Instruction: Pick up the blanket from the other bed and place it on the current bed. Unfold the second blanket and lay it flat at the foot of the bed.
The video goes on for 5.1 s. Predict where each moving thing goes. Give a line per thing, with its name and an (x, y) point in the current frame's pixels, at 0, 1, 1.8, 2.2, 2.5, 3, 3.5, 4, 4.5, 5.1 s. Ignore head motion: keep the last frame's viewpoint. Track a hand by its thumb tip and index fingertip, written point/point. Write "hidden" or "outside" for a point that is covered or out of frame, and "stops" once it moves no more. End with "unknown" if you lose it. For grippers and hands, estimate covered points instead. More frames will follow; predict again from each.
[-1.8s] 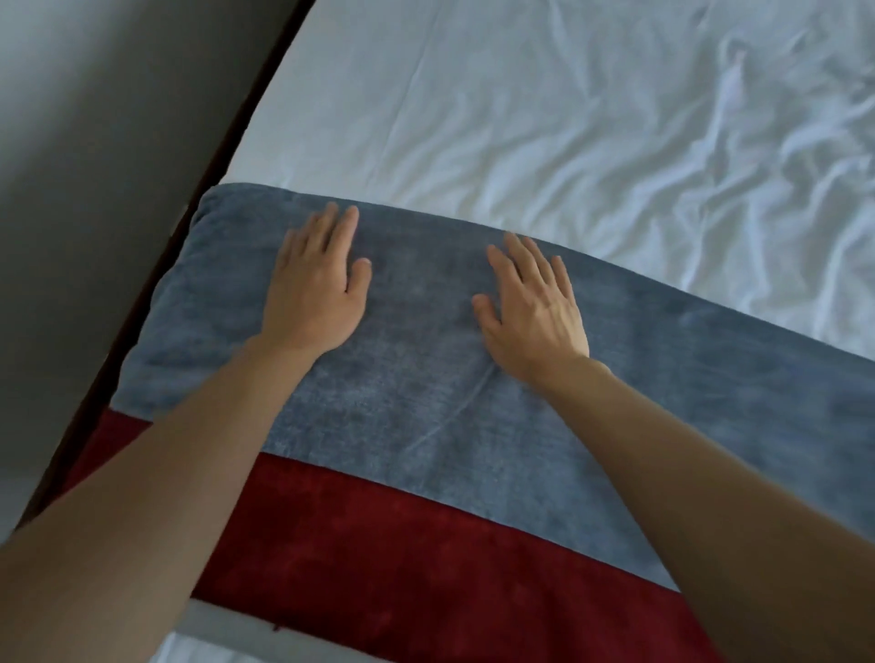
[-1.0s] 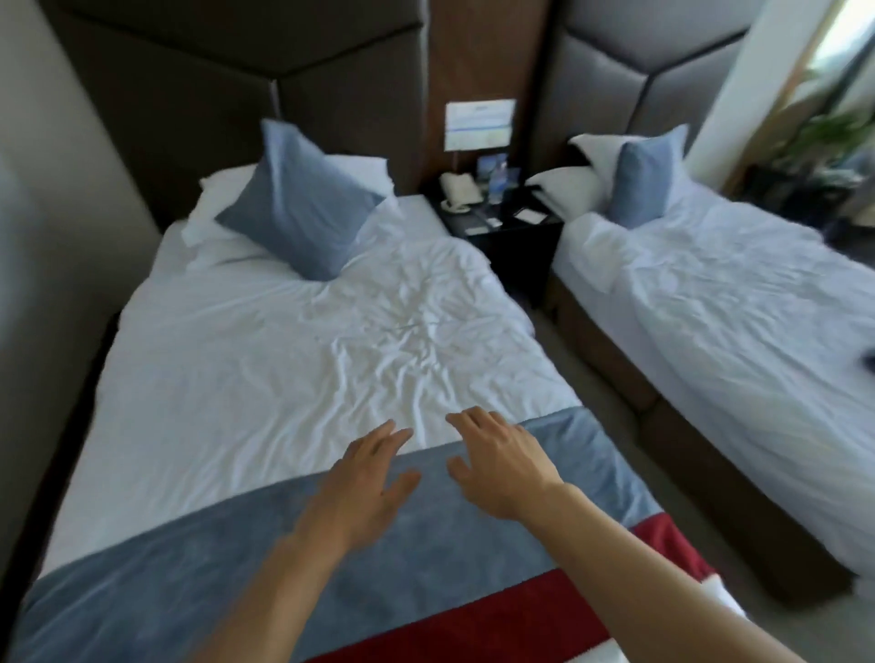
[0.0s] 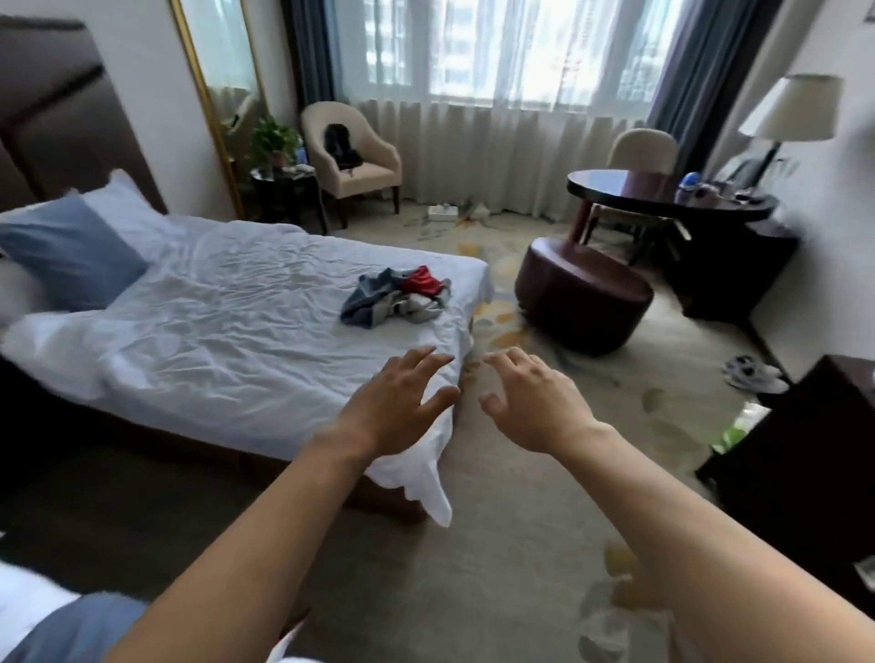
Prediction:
blue, red and beige blanket: (394, 297) (394, 297) (394, 297) (394, 297) (394, 297) (406, 310) (401, 307) (405, 304) (406, 301) (399, 305)
left hand: (456, 386)/(454, 351) (522, 216)/(519, 208) (431, 197)/(421, 194) (406, 220)/(391, 223) (396, 245)/(382, 248) (390, 283)/(383, 287) (372, 297)/(369, 297) (374, 304)/(363, 305) (379, 299)/(365, 309) (345, 310)/(342, 307)
right hand: (480, 390)/(484, 351) (532, 225)/(534, 212) (436, 197)/(428, 189) (411, 222)/(399, 221) (401, 247)/(391, 249) (396, 278)/(396, 280) (381, 279)/(373, 279) (394, 271)/(390, 273) (380, 279)/(377, 281) (368, 290)/(358, 290)

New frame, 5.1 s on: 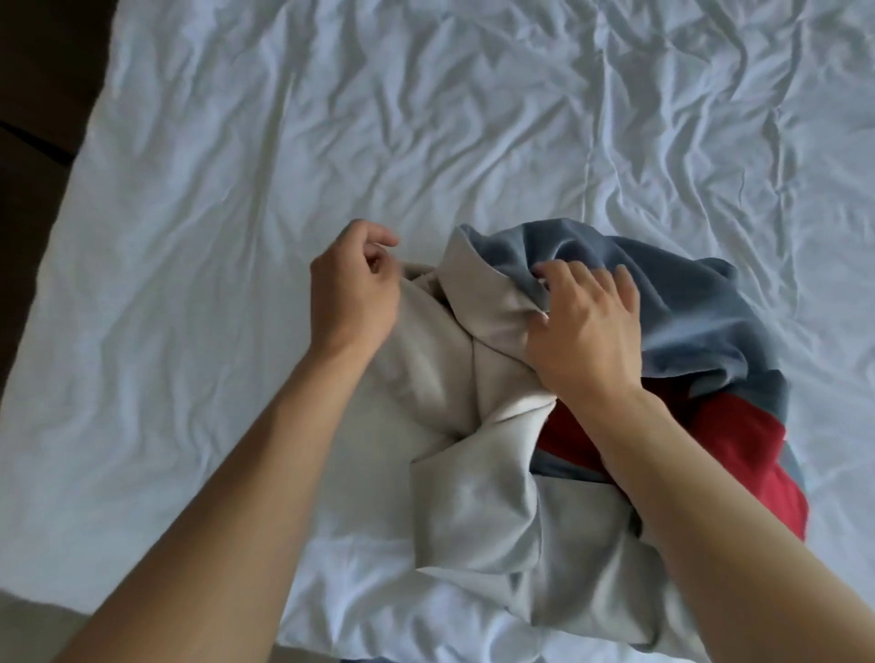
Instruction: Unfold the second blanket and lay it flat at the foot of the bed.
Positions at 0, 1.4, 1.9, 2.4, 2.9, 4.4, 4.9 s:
blue, red and beige blanket: (561, 424) (538, 383) (512, 372) (499, 368) (511, 375) (525, 375) (520, 365)
left hand: (380, 257)/(395, 241) (459, 330)/(420, 290) (302, 271)/(288, 261) (300, 267)/(273, 270) (347, 304)/(341, 302) (361, 282)/(339, 275) (303, 321)/(313, 307)
right hand: (543, 313)/(542, 275) (433, 240)/(441, 228) (418, 246)/(416, 221) (403, 217)/(398, 216) (419, 241)/(411, 235) (382, 259)/(380, 260) (364, 268)/(325, 250)

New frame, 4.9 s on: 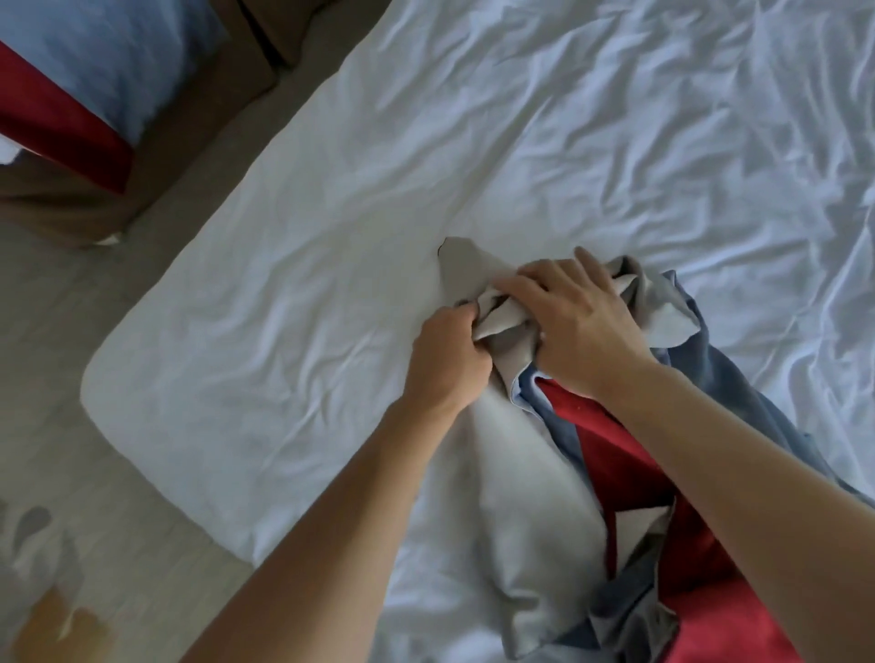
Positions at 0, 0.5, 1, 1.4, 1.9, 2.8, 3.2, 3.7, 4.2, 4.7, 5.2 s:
blue, red and beige blanket: (622, 472) (625, 450) (591, 425) (590, 394) (572, 363) (416, 247) (444, 201) (396, 206) (418, 201) (393, 180) (499, 259)
left hand: (463, 342)/(480, 335) (519, 372)/(506, 360) (434, 290)/(441, 283) (404, 321)/(400, 311) (327, 295)/(324, 284) (314, 146)/(307, 123) (310, 90)/(308, 72) (299, 101)/(297, 98) (359, 20)/(359, 25) (350, 84)/outside (507, 214)/(534, 180)
right hand: (545, 325)/(516, 288) (596, 279)/(583, 243) (505, 309)/(501, 252) (538, 284)/(542, 268) (533, 272)/(531, 260) (392, 136)/(386, 119) (321, 156)/(325, 137) (371, 94)/(381, 107) (428, 56)/(437, 68) (419, 63)/(436, 4) (563, 238)/(572, 215)

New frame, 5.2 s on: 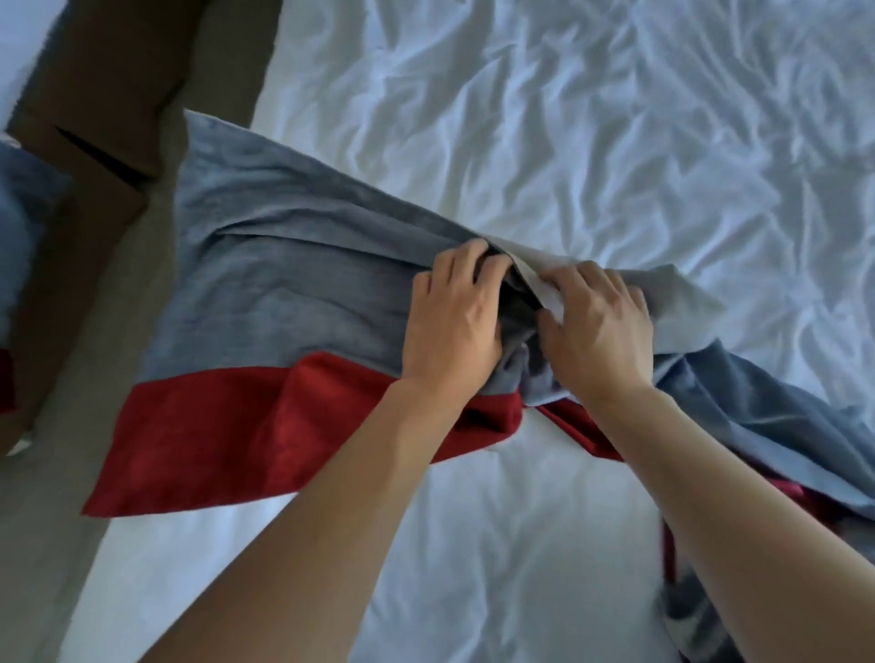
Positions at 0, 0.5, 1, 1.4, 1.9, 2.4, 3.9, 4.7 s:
blue, red and beige blanket: (499, 362) (602, 368) (612, 349) (628, 348) (616, 357) (646, 366) (673, 386) (741, 417)
left hand: (489, 313)/(502, 266) (568, 224)/(571, 228) (607, 198)/(612, 202) (625, 173)/(625, 177) (688, 220)/(675, 216) (712, 243)/(721, 240) (730, 285)/(742, 272) (849, 349)/(812, 350)
right hand: (553, 311)/(552, 284) (675, 309)/(680, 292) (692, 256)/(686, 253) (738, 265)/(719, 250) (676, 307)/(663, 293) (713, 337)/(718, 331) (788, 326)/(794, 324) (820, 356)/(831, 356)

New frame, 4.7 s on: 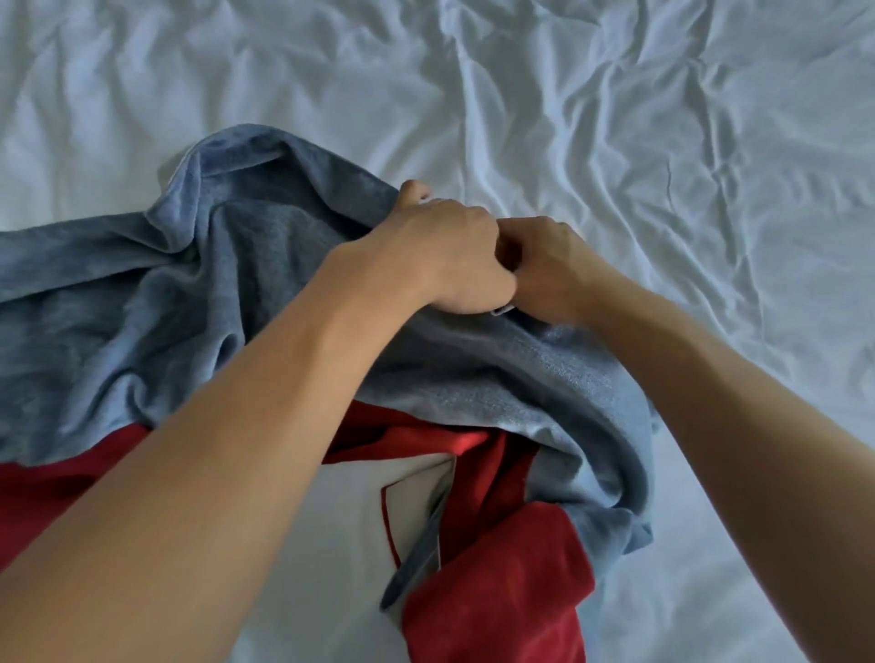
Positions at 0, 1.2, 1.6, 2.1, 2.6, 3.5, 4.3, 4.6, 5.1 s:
blue, red and beige blanket: (410, 376) (495, 372) (500, 356) (537, 373) (562, 363) (590, 351) (608, 335) (607, 297) (681, 324)
left hand: (499, 262)/(477, 272) (605, 236)/(604, 248) (564, 176)/(558, 189) (669, 266)/(690, 256) (665, 228)/(667, 225) (616, 198)/(613, 196) (671, 185)/(662, 184) (837, 264)/(834, 246) (759, 204)/(763, 197)
right hand: (496, 274)/(488, 275) (619, 290)/(640, 292) (645, 282)/(624, 288) (644, 298)/(663, 307) (706, 300)/(705, 301) (831, 321)/(809, 324) (869, 320)/(863, 314) (852, 304)/outside outside

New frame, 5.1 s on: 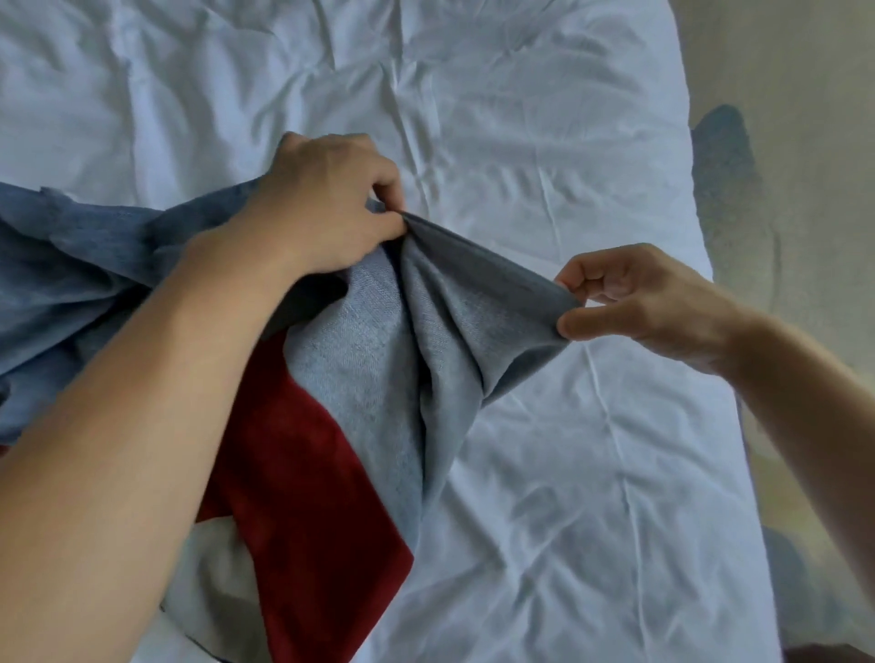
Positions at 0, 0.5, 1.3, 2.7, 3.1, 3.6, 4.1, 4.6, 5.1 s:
blue, red and beige blanket: (294, 355) (285, 320) (379, 299) (380, 347) (466, 352) (520, 353) (550, 339) (625, 348) (652, 349)
left hand: (411, 216)/(406, 209) (515, 195)/(508, 196) (662, 234)/(653, 215) (683, 343)/(660, 351) (737, 337)/(719, 344) (802, 324)/(785, 334) (815, 320)/(787, 324) (844, 333)/(828, 343) (863, 340)/(841, 335)
right hand: (560, 333)/(548, 318) (598, 281)/(611, 283) (653, 274)/(676, 289) (675, 330)/(672, 345) (723, 309)/(725, 327) (764, 315)/(771, 329) (802, 333)/(792, 330) (834, 366)/(830, 366) (835, 380)/(863, 378)

